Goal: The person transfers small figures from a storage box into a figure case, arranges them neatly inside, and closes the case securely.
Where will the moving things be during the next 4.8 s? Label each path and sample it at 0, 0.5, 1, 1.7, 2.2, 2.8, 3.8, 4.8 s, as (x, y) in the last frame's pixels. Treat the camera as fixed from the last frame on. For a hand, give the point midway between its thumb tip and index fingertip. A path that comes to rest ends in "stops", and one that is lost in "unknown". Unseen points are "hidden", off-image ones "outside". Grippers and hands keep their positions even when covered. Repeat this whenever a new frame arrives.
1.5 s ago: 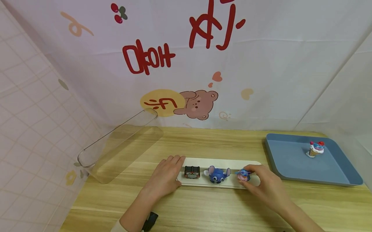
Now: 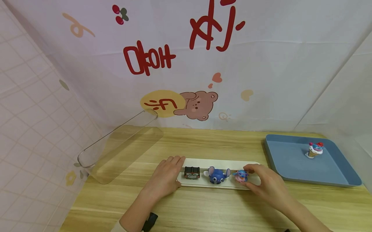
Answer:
ice cream cone figure with red cherries: (315, 150) (315, 150) (315, 150) (315, 150) (316, 149) (317, 150) (316, 148) (302, 153)
right hand: (246, 176) (271, 165) (296, 148) (315, 145) (318, 150) (320, 150) (318, 149) (304, 155)

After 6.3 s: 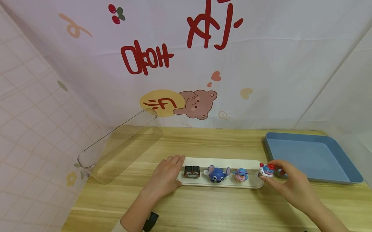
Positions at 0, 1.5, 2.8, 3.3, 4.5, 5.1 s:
ice cream cone figure with red cherries: (266, 171) (256, 175) stops
right hand: (268, 175) (255, 176) (267, 176) (264, 182) (261, 185) (260, 185)

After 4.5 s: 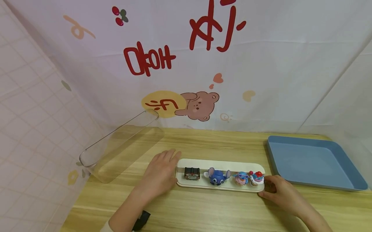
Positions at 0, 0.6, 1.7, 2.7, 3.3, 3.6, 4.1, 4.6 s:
clear plastic case cover: (122, 146) (122, 146) (122, 146) (122, 146) (124, 145) (129, 145) (147, 141) (163, 137)
left hand: (179, 168) (159, 148) (118, 142) (117, 144) (117, 144) (122, 143) (134, 142) (149, 137)

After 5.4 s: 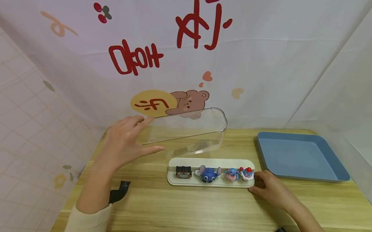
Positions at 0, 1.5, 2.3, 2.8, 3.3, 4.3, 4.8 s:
clear plastic case cover: (175, 135) (218, 144) (222, 152) (223, 155) (221, 157) stops
left hand: (159, 135) (197, 143) (204, 150) (206, 152) stops

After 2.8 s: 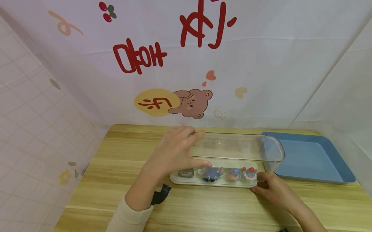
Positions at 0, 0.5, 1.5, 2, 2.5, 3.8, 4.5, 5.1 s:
clear plastic case cover: (226, 155) (224, 157) (222, 158) (222, 159) (221, 161) (221, 164) stops
left hand: (209, 151) (208, 152) (208, 153) (208, 154) (209, 157) (209, 161) stops

